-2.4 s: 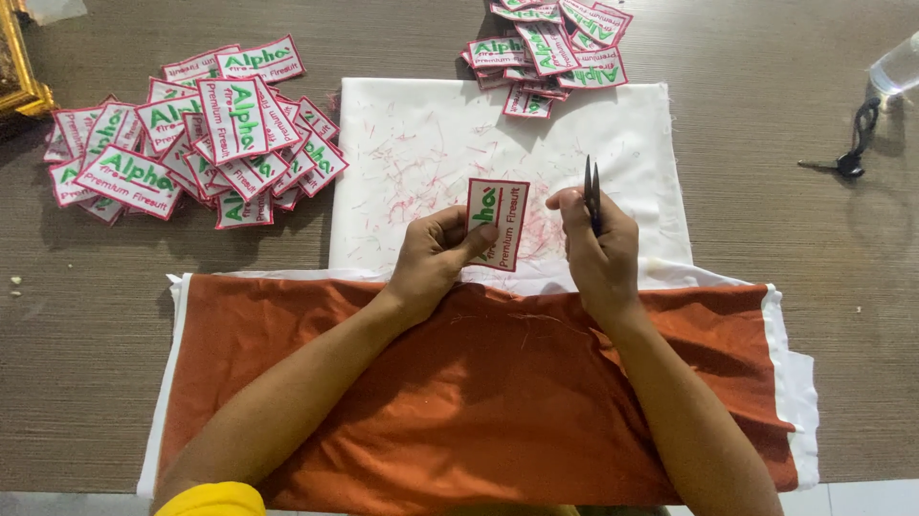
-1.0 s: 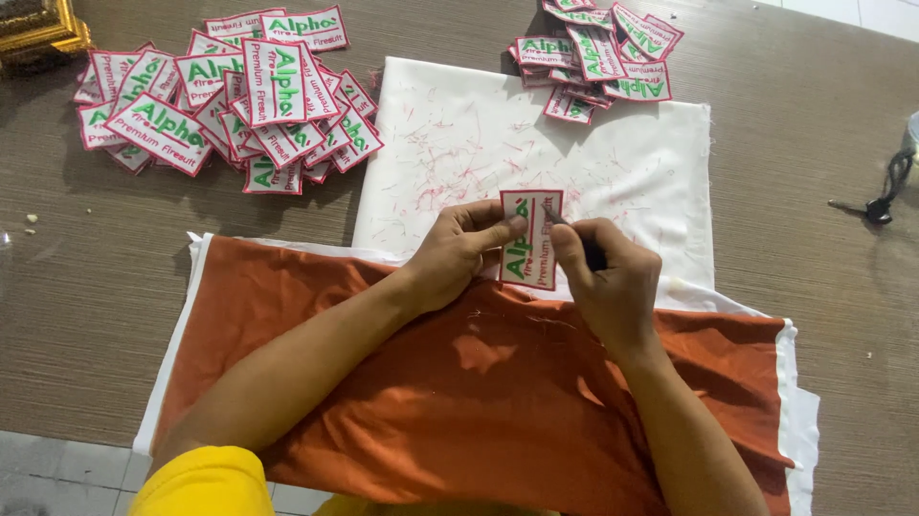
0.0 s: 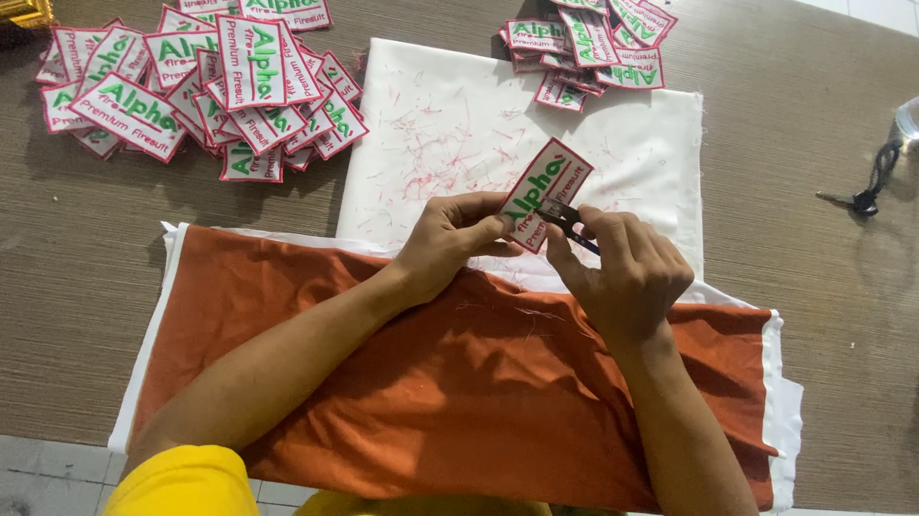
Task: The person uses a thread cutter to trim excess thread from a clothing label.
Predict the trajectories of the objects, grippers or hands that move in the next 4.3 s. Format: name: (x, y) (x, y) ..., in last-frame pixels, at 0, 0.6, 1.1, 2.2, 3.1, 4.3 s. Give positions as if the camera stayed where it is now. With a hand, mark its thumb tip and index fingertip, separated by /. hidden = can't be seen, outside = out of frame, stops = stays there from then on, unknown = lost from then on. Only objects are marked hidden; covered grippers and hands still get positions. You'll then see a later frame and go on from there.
black thread cutter: (569, 225) (561, 229) (569, 244) (570, 232) (577, 240) (591, 232)
red-bordered Alpha clothing label: (544, 195) (538, 198) (535, 201) (537, 192) (533, 191) (517, 187)
left hand: (520, 221)/(529, 202) (515, 213)/(528, 203) (517, 218)/(525, 214) (518, 209)/(521, 178) (518, 227)/(514, 174) (524, 222)/(516, 205)
right hand: (553, 222)/(581, 215) (545, 226)/(573, 220) (542, 229)/(564, 227) (549, 227)/(578, 223) (545, 230)/(571, 231) (564, 229)/(584, 223)

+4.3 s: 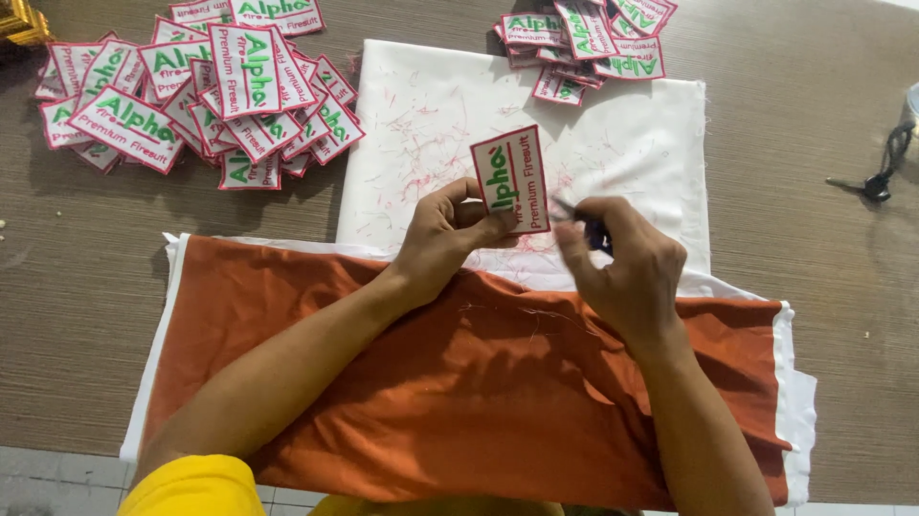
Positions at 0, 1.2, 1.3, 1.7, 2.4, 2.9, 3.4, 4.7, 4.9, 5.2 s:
black thread cutter: (587, 225) (625, 203) (626, 201) (644, 204) (564, 228) stops
red-bordered Alpha clothing label: (511, 182) (553, 220) (556, 219) (557, 215) (551, 214) (546, 218) (548, 219) (542, 210) (544, 206) (536, 200)
left hand: (519, 217)/(510, 199) (492, 209)/(511, 177) (493, 201)/(518, 179) (522, 234)/(523, 196) (516, 227)/(515, 191) (518, 228)/(516, 189) (518, 229)/(515, 189) (519, 219)/(514, 192) stops
right hand: (560, 222)/(580, 216) (602, 198)/(598, 202) (603, 198)/(598, 199) (617, 198)/(636, 186) (551, 228)/(574, 217) (540, 226)/(566, 214) (541, 229)/(570, 219) (533, 227)/(556, 227) (536, 224)/(561, 226) (538, 223)/(554, 231)

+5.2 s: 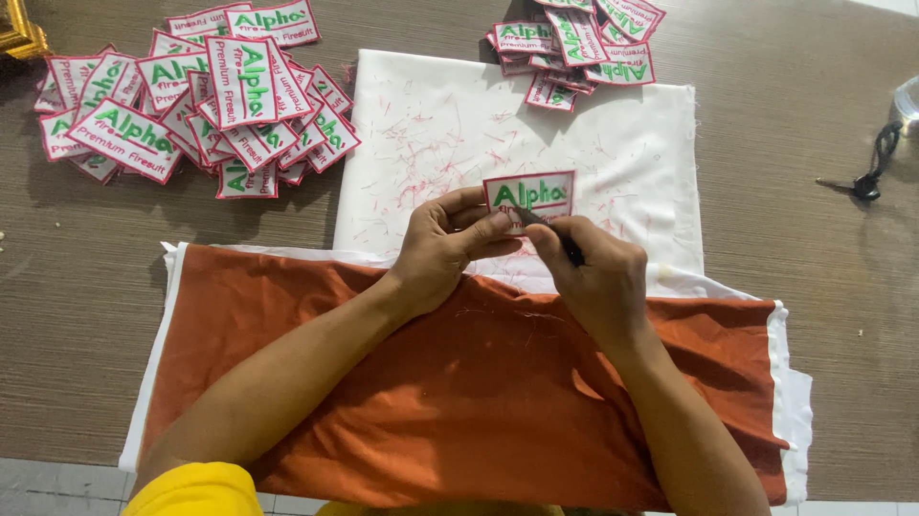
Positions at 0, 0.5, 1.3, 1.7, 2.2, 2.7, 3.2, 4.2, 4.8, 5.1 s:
black thread cutter: (554, 234) (622, 201) (599, 217) (606, 222) (571, 232) (580, 209) (623, 198) (657, 198) (641, 209) (643, 215)
red-bordered Alpha clothing label: (530, 204) (545, 200) (539, 201) (517, 199) (514, 192) (345, 57) (308, 74) (231, 111) stops
red-bordered Alpha clothing label: (523, 37) (523, 37) (523, 37) (523, 37) (523, 37) (523, 37) (523, 37) (525, 27) (563, 222) (573, 240)
left hand: (514, 217)/(511, 192) (515, 217)/(509, 194) (508, 209)/(503, 190) (517, 224)/(516, 203) (515, 216)/(515, 197) (331, 66)/outside (342, 21)/outside (506, 36)/(507, 23) (547, 172)/(512, 182) (593, 248)/(573, 261)
right hand: (532, 226)/(548, 234) (595, 188)/(581, 213) (537, 216)/(544, 212) (579, 222)/(595, 214) (543, 232)/(574, 223) (557, 207)/(578, 216) (608, 191)/(607, 232) (646, 181)/(602, 223) (612, 200)/(596, 198) (618, 197)/(600, 206)

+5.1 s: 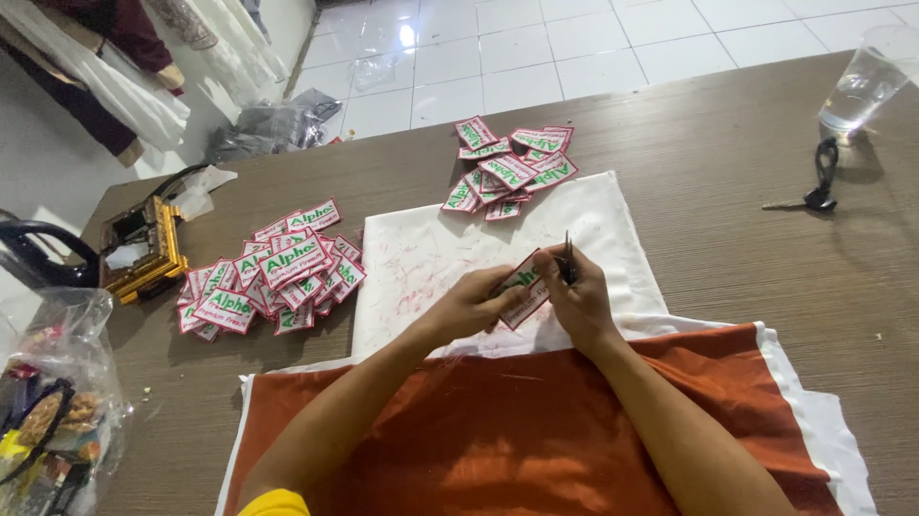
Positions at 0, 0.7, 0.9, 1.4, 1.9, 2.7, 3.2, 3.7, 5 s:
black thread cutter: (567, 259) (539, 270) (547, 263) (565, 253) (554, 263) (562, 258) (593, 235) (523, 286) (545, 266)
red-bordered Alpha clothing label: (523, 290) (501, 305) (505, 297) (508, 282) (507, 286) (503, 291) (500, 287) (486, 283) (503, 307)
left hand: (529, 289)/(519, 302) (505, 289)/(510, 265) (507, 285)/(496, 308) (498, 275)/(503, 288) (496, 283)/(509, 281) (495, 291)/(504, 280) (490, 283)/(496, 275) (486, 273)/(494, 272) (502, 291)/(509, 283)
right hand: (540, 251)/(537, 262) (504, 272)/(511, 275) (514, 261)/(533, 283) (537, 240)/(536, 259) (522, 253)/(521, 258) (533, 250)/(533, 251) (569, 230)/(565, 249) (500, 284)/(519, 275) (523, 263)/(523, 280)

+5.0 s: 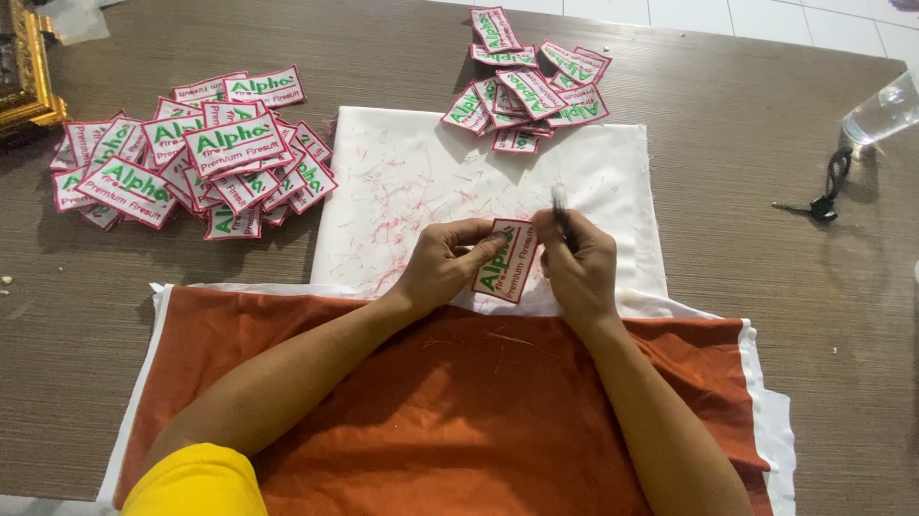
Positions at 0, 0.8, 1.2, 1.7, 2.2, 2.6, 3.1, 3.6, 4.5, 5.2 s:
black thread cutter: (564, 222) (558, 235) (562, 239) (573, 233) (611, 213) (563, 230) (596, 219) (554, 238) (554, 252) (556, 254)
left hand: (507, 241)/(516, 232) (499, 249)/(498, 224) (491, 244)/(497, 224) (488, 239)/(505, 235) (498, 253)/(503, 230) (503, 258)/(508, 232) (510, 231)/(511, 220) (507, 230)/(510, 220) (511, 233)/(517, 234) (512, 239)/(520, 238)
right hand: (541, 214)/(533, 232) (537, 223)/(550, 232) (539, 226)/(551, 236) (555, 216)/(560, 233) (589, 201)/(578, 200) (537, 222)/(534, 229) (583, 206)/(582, 216) (538, 238)/(557, 224) (538, 249)/(554, 242) (540, 247)/(551, 244)

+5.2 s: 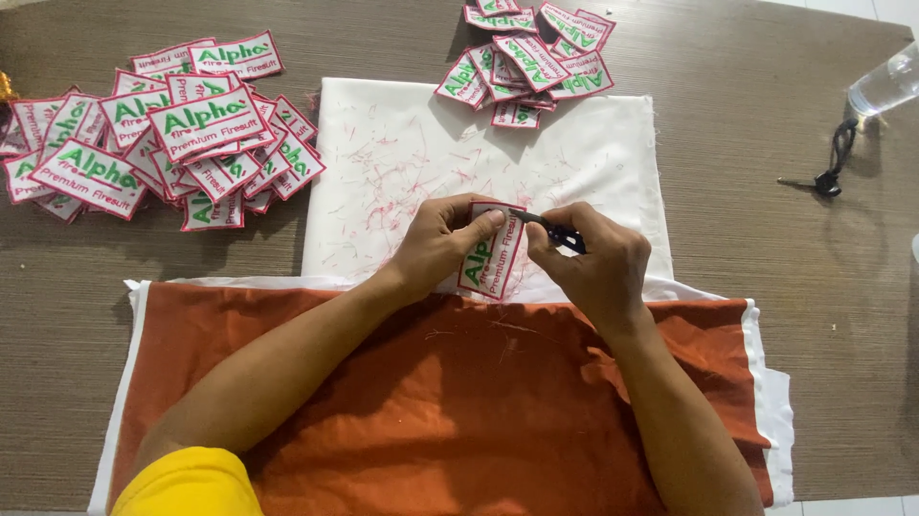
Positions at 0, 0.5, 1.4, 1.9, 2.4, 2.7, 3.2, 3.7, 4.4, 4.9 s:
black thread cutter: (551, 231) (563, 218) (571, 229) (633, 189) (613, 192) (578, 205) (622, 195) (568, 207) (544, 221) (549, 221)
red-bordered Alpha clothing label: (492, 249) (505, 254) (466, 179) (575, 142) (560, 140) (517, 159) (576, 133) (527, 152) (519, 157) (509, 205)
left hand: (505, 215)/(513, 213) (513, 220)/(522, 200) (431, 165)/(437, 141) (509, 224)/(515, 220) (494, 202)/(499, 164) (519, 229)/(518, 213) (482, 193)/(475, 135) (488, 190)/(492, 179) (490, 195)/(503, 194) (485, 192)/(491, 175)
right hand: (535, 223)/(547, 220) (523, 213)/(534, 211) (523, 215)/(532, 186) (602, 176)/(595, 182) (570, 186)/(571, 186) (532, 206)/(536, 200) (582, 183)/(581, 180) (563, 206)/(565, 193) (523, 216)/(537, 208) (538, 215)/(538, 206)

